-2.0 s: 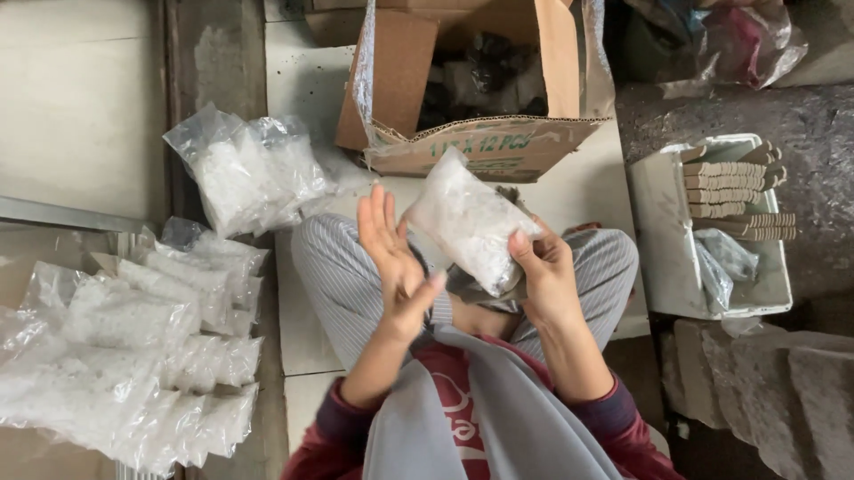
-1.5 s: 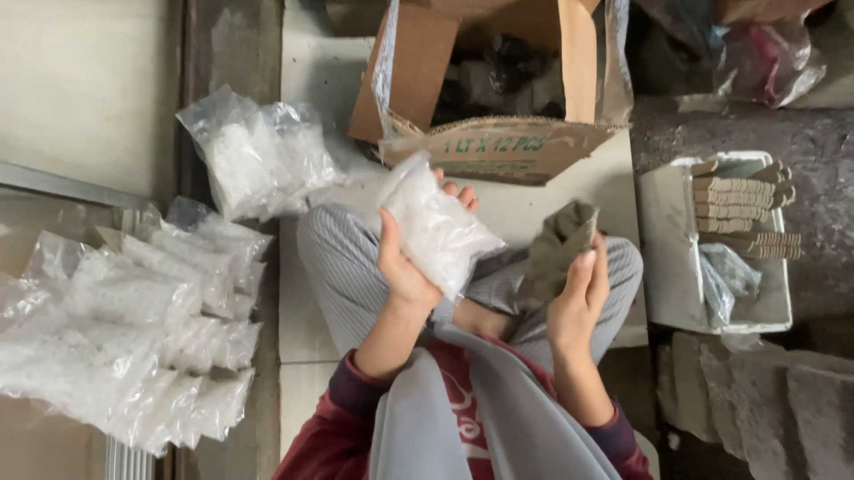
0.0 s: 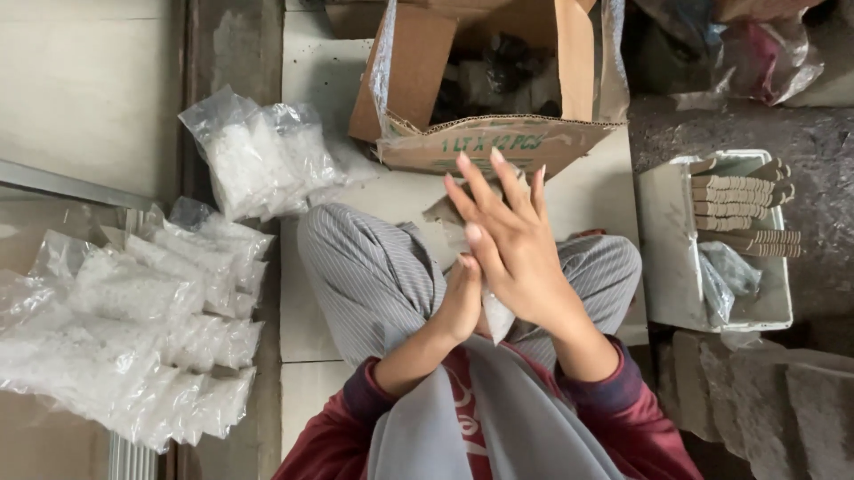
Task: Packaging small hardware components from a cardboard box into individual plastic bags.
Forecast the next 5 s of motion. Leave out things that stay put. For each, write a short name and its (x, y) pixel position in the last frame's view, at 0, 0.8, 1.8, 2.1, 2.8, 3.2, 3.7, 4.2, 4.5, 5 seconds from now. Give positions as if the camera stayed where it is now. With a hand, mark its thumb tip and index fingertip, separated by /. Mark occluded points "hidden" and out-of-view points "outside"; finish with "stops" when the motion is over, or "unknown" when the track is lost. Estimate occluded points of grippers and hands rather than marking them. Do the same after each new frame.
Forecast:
clear plastic bag of white pieces: (495, 304) (452, 210) (439, 253) (438, 254) (460, 197) (456, 272) (442, 229) (465, 249) (479, 234) (490, 241)
gray-beige wiping cloth: (451, 213) (475, 257) (481, 225) (503, 277) (470, 251) (461, 215) (499, 232) (612, 209) (566, 299) (525, 256)
left hand: (469, 252)/(498, 230) (400, 201)/(489, 189) (390, 244)/(428, 174) (365, 216)/(417, 154) (417, 228)/(452, 198) (433, 258)/(460, 228) (391, 216)/(427, 193) (463, 222)/(466, 216) (476, 242)/(468, 234) (482, 249)/(481, 249)
right hand: (470, 233)/(450, 179) (455, 333)/(443, 252) (482, 268)/(480, 223) (486, 295)/(497, 269) (472, 322)/(471, 260) (505, 200)/(473, 148) (514, 253)/(509, 256) (652, 211)/(648, 162) (541, 280)/(533, 243) (511, 233)/(520, 232)

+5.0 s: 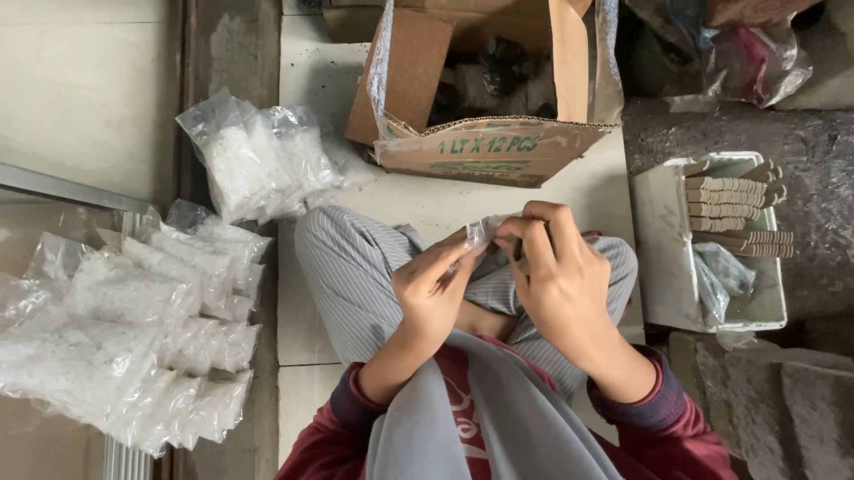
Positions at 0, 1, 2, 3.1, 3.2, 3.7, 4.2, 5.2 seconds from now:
clear plastic bag of white pieces: (483, 236) (518, 291) (462, 322) (486, 264) (477, 265) (477, 279) (478, 289) (470, 294)
gray-beige wiping cloth: (518, 251) (556, 239) (504, 295) (533, 240) (522, 237) (524, 239) (528, 263) (522, 316)
left hand: (475, 245)/(474, 244) (461, 306)/(508, 273) (502, 279)/(498, 314) (488, 232)/(483, 225) (485, 220)/(482, 217) (486, 222)/(483, 229) (491, 228)/(481, 238) (496, 225)/(491, 255)
right hand: (503, 228)/(513, 227) (535, 282)/(533, 296) (499, 322)/(487, 281) (501, 251)/(509, 203) (489, 262)/(504, 196) (486, 262)/(484, 204) (498, 287)/(477, 213) (516, 322)/(495, 283)

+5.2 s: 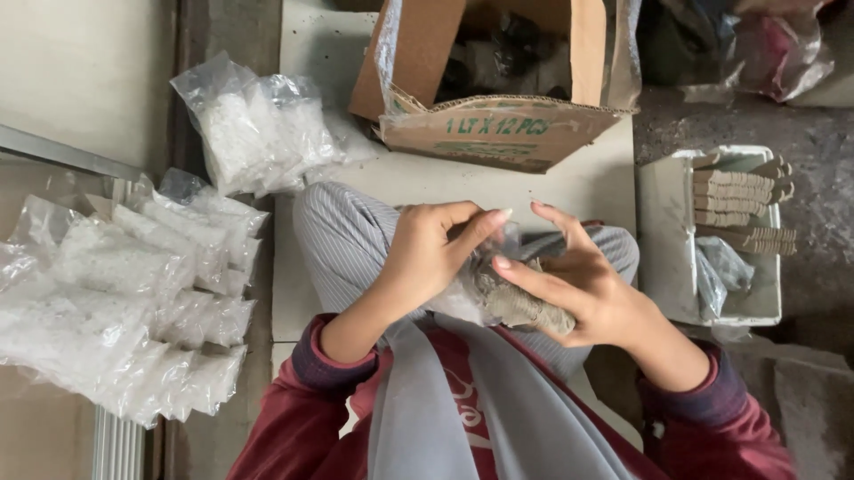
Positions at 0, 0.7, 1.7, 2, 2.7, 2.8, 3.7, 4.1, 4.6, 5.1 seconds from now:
clear plastic bag of white pieces: (472, 277) (472, 216) (451, 264) (410, 270) (482, 247) (482, 242) (454, 220) (462, 207) (454, 192) (441, 212)
gray-beige wiping cloth: (524, 301) (548, 217) (464, 188) (479, 262) (527, 203) (524, 188) (498, 213) (512, 217) (443, 230) (474, 242)
left hand: (503, 208)/(496, 239) (448, 173)/(444, 179) (377, 250)/(421, 256) (321, 219)/(371, 246) (497, 269)/(486, 214) (501, 266)/(485, 216) (452, 215)/(437, 186) (473, 222)/(410, 172) (407, 184)/(460, 168) (411, 192)/(430, 167)
right hand: (518, 308)/(499, 267) (516, 274)/(546, 189) (505, 244)/(465, 183) (487, 221)/(468, 236) (514, 195)/(531, 223) (527, 187)/(532, 217) (515, 220)/(500, 165) (504, 222)/(493, 209) (434, 277)/(423, 231) (495, 191)/(464, 170)

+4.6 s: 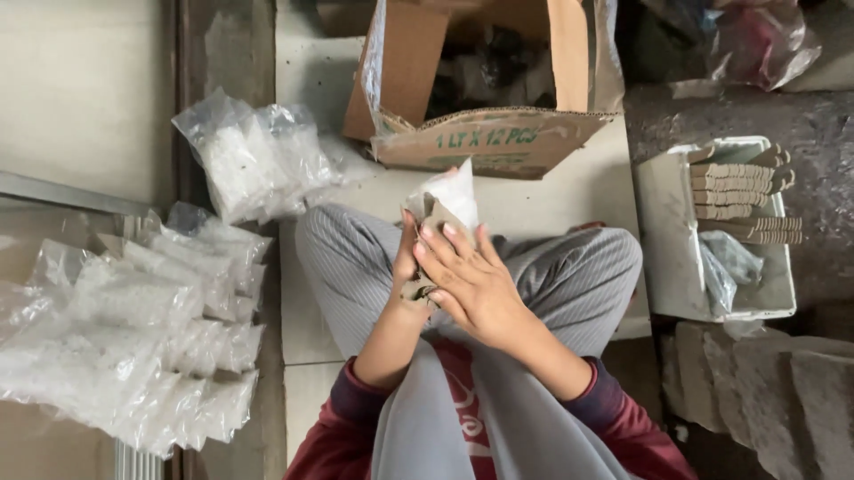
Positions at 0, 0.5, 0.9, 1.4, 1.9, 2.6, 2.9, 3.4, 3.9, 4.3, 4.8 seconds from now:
clear plastic bag of white pieces: (447, 203) (436, 222) (468, 192) (448, 244) (431, 207) (413, 220) (406, 220) (431, 229) (430, 241) (432, 234) (384, 260)
gray-beige wiping cloth: (438, 240) (470, 250) (517, 229) (568, 247) (396, 242) (459, 240) (478, 230) (539, 230) (518, 232) (543, 215) (425, 233)
left hand: (400, 198)/(452, 178) (403, 205)/(423, 180) (429, 206)/(389, 167) (399, 203)/(431, 163) (389, 223)/(424, 191) (358, 202)/(396, 166) (392, 246)/(430, 187) (396, 245)/(444, 219) (424, 245)/(443, 226) (432, 248)/(431, 218) (384, 270)/(348, 237)
right hand: (432, 287)/(417, 242) (486, 199)/(455, 180) (503, 238)/(516, 230) (586, 245)/(575, 198) (406, 277)/(395, 232) (480, 214)/(453, 207) (480, 237)/(492, 221) (619, 210)/(565, 186) (489, 226)/(504, 186) (532, 201)/(541, 198) (410, 251)/(422, 235)

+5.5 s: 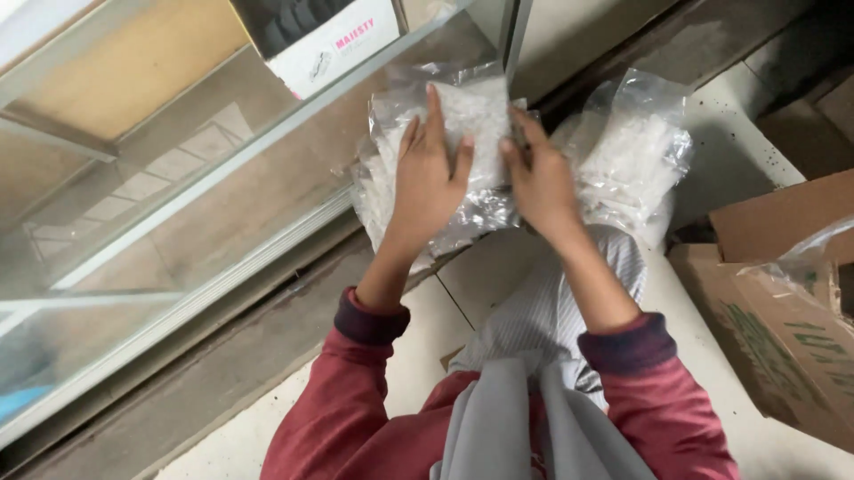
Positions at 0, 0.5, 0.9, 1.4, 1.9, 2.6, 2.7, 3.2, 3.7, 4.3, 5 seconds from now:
clear plastic bag of white pieces: (472, 136) (453, 119) (454, 111) (449, 121) stops
gray-beige wiping cloth: hidden hidden (513, 204) (595, 277) (778, 478) outside outside (785, 374) outside outside (811, 467)
clear plastic bag of white pieces: hidden hidden hidden hidden hidden hidden hidden hidden outside (835, 415) (786, 410)
left hand: (470, 141)/(430, 87) (426, 120)/(424, 88) (411, 135)/(422, 106) (441, 218)/(462, 203) outside (794, 388)/(821, 382) (799, 379)/(827, 379) (792, 362)/(822, 372) (796, 387)/(825, 375) outside/(833, 389) (818, 447)/(773, 380)
right hand: (508, 141)/(515, 104) (484, 126)/(486, 100) (483, 118)/(474, 85) (614, 255)/(602, 250) (801, 456)/(792, 449) outside outside (791, 289)/(806, 286) outside outside outside

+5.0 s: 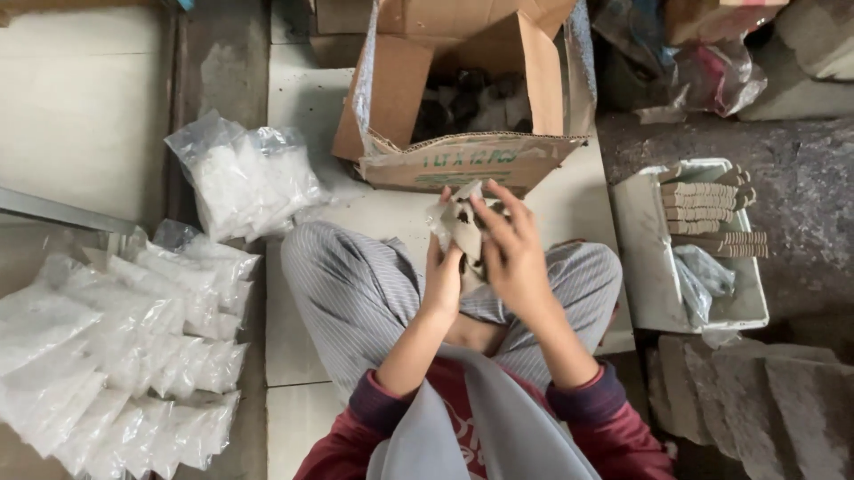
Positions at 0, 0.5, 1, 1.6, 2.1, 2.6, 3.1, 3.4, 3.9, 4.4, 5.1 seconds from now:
gray-beige wiping cloth: (464, 237) (452, 239) (450, 264) (474, 339) (471, 347) (456, 279) (494, 274) (490, 273) (478, 294) (520, 259) (485, 267)
clear plastic bag of white pieces: (450, 213) (466, 208) (442, 286) (461, 351) (439, 325) (460, 307) (445, 284) (449, 279) (437, 289) (455, 289) (471, 314)
left hand: (469, 217)/(437, 202) (443, 236)/(462, 213) (427, 282)/(432, 231) (445, 318)/(458, 278) (414, 339)/(425, 289) (432, 280)/(460, 280) (397, 245)/(433, 245) (412, 240)/(451, 233) (407, 273)/(427, 234) (441, 279)/(435, 273) (472, 298)/(466, 300)
right hand: (488, 233)/(472, 196) (463, 262)/(461, 225) (471, 277)/(455, 238) (454, 337)/(463, 303) (466, 345)/(481, 295) (465, 287)/(462, 255) (488, 273)/(472, 252) (483, 275)/(481, 229) (468, 296)/(475, 247) (524, 273)/(529, 275) (491, 260)/(504, 278)

